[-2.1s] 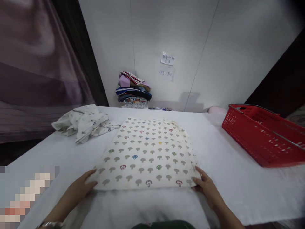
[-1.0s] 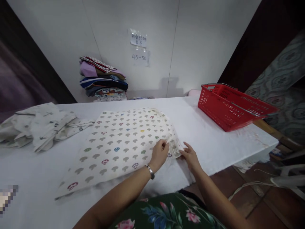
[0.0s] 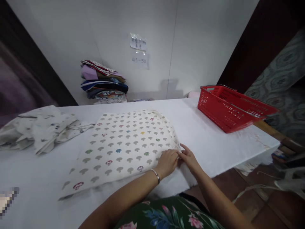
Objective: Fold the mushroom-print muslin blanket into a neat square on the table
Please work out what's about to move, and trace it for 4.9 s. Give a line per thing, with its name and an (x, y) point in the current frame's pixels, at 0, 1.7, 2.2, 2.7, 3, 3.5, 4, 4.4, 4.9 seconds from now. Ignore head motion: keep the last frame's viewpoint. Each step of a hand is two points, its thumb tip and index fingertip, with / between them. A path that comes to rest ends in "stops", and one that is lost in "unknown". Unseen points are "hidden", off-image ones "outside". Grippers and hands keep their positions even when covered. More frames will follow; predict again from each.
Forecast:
mushroom-print muslin blanket: (126, 141) (128, 150) (102, 80) (120, 133) (121, 138) (126, 147) (125, 154) (124, 154) (121, 149)
right hand: (179, 152)/(180, 144) (206, 115)/(205, 110) (183, 52)/(181, 51) (171, 135)/(171, 135) (176, 143)/(175, 143) (182, 155)/(181, 153) (180, 164)/(179, 160) (179, 162)/(179, 159) (155, 178)/(150, 173)

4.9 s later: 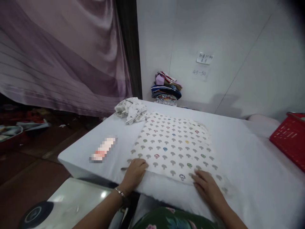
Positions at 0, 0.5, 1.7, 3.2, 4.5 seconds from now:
left hand: (142, 170)/(148, 167) (145, 152)/(145, 155) (156, 129)/(154, 125) stops
right hand: (197, 184)/(193, 176) (207, 171)/(203, 168) (199, 126)/(197, 125) (201, 123)/(201, 124) (202, 123)/(201, 122)

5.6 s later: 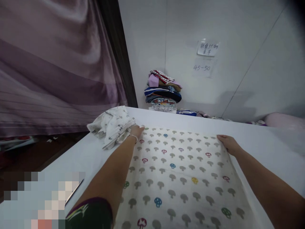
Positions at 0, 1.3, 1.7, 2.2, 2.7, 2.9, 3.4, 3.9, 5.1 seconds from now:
left hand: (145, 127)/(143, 129) (159, 131)/(158, 127) (159, 130)/(157, 129) (164, 129)/(162, 128) (186, 144)/(187, 138) (194, 146)/(193, 139) (202, 147)/(199, 140) (202, 147)/(200, 140) (196, 167)/(196, 154)
right hand: (216, 137)/(215, 137) (214, 138)/(214, 136) (211, 135)/(212, 137) (209, 134)/(212, 137) (217, 140)/(221, 137) (223, 149)/(229, 145) (226, 148)/(228, 147) (222, 149)/(225, 149) (228, 160)/(229, 163)

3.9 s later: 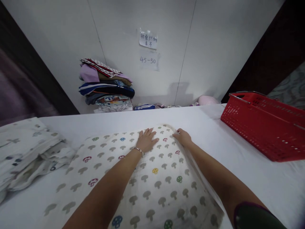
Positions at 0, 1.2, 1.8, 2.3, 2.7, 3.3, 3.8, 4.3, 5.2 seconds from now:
left hand: (158, 139)/(156, 133) (154, 160)/(154, 148) (151, 182)/(150, 166) (156, 181)/(156, 167) (155, 181)/(154, 167) (142, 187)/(140, 170) (135, 185)/(135, 170) (130, 181)/(129, 167) (91, 156)/(89, 152)
right hand: (174, 134)/(176, 133) (178, 142)/(180, 143) (184, 148)/(184, 148) (181, 147)/(183, 148) (184, 143)/(184, 146) (180, 142)/(182, 143) (182, 140)/(183, 143) (179, 135)/(179, 137) (164, 139)/(163, 132)

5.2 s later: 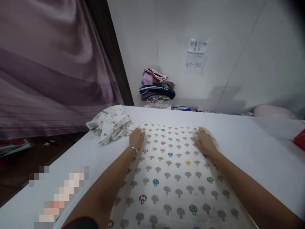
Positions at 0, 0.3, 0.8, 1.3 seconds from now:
left hand: (144, 133)/(142, 130) (141, 126)/(138, 130) (140, 122)/(138, 123) (150, 131)/(148, 126)
right hand: (198, 139)/(198, 133) (196, 138)/(198, 133) (196, 138)/(197, 133) (191, 131)/(193, 127)

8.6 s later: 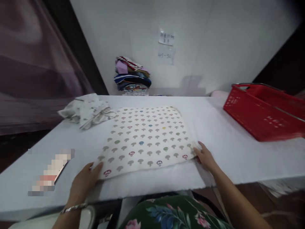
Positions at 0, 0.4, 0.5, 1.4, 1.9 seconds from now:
right hand: (195, 148)/(198, 142) (199, 149)/(201, 144) (199, 150)/(201, 145) (200, 151)/(201, 144) (204, 152)/(204, 146)

